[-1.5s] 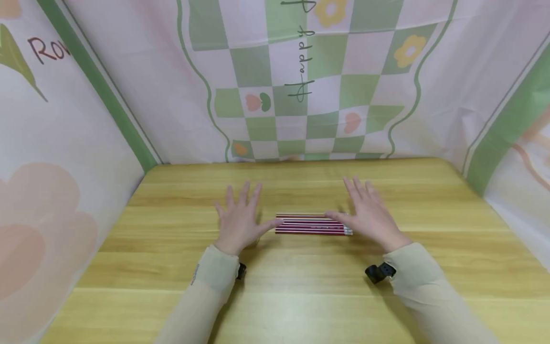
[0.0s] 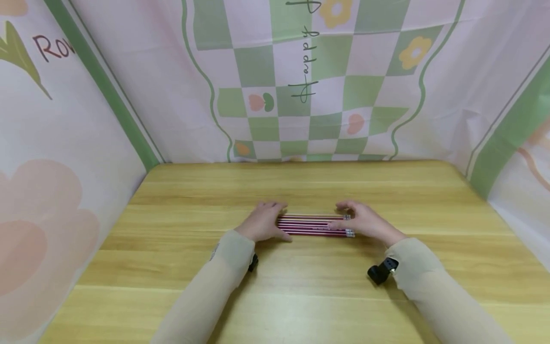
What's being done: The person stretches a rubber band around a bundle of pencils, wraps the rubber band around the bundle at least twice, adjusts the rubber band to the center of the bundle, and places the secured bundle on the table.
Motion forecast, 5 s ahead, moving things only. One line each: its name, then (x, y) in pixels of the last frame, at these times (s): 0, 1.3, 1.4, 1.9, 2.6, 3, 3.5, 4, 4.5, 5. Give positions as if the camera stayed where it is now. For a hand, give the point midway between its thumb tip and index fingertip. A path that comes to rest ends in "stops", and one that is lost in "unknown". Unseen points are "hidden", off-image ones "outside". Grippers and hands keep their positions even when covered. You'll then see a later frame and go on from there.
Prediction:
bundle of red and yellow pencils: (315, 226) (314, 225) (314, 225) (314, 225) (313, 225) (313, 226) (313, 227) (313, 223) (314, 218) (314, 214)
left hand: (302, 221) (302, 226) (302, 226) (302, 226) (302, 228) (299, 232) (298, 233) (299, 230) (302, 220) (302, 213)
right hand: (344, 214) (344, 226) (344, 226) (343, 227) (343, 228) (343, 231) (346, 232) (344, 230) (346, 219) (348, 215)

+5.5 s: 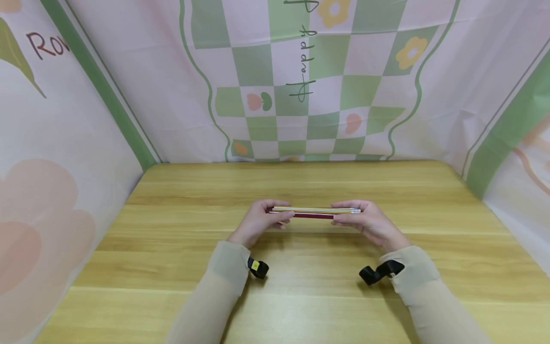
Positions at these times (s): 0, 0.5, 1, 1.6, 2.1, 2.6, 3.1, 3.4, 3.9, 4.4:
thin brown rubber band: hidden (244, 233) (244, 233) (244, 233) (244, 233) (244, 233) (244, 233) (248, 236) (249, 236) (259, 227)
left hand: (303, 210) (305, 209) (305, 211) (304, 214) (294, 211) (270, 203) (261, 213) (260, 219) (261, 225) (266, 207)

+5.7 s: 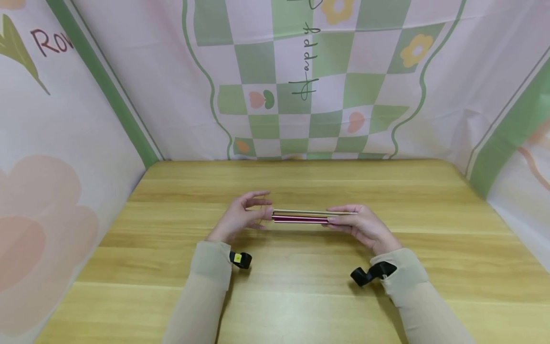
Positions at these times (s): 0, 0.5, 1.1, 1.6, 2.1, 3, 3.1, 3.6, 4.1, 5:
bundle of red and yellow pencils: (314, 217) (311, 216) (311, 215) (313, 210) (313, 207) (312, 206) (311, 207) (314, 214) stops
thin brown rubber band: (269, 214) (282, 215) (287, 218) (288, 208) (288, 206) (288, 203) (289, 204) (290, 214) (290, 217) (284, 213)
left hand: (283, 202) (300, 211) (304, 212) (305, 217) (305, 218) (299, 205) (299, 205) (303, 211) (307, 217) (300, 215)

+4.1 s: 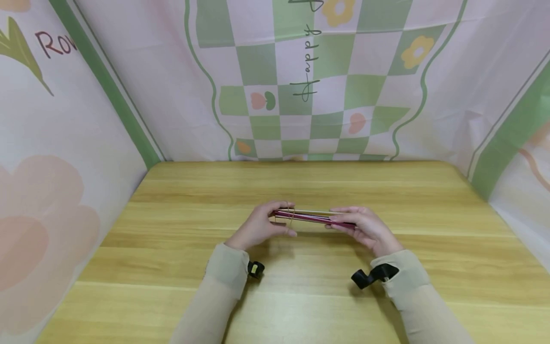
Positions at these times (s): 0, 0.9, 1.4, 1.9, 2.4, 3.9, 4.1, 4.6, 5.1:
bundle of red and yellow pencils: (315, 217) (311, 216) (308, 215) (309, 210) (312, 204) (316, 204) (319, 206) (320, 210) (320, 212)
thin brown rubber band: (290, 218) (284, 214) (283, 212) (282, 210) (286, 202) (295, 204) (297, 206) stops
left hand: (307, 218) (301, 216) (295, 212) (298, 213) (305, 217) (302, 203) (303, 206) stops

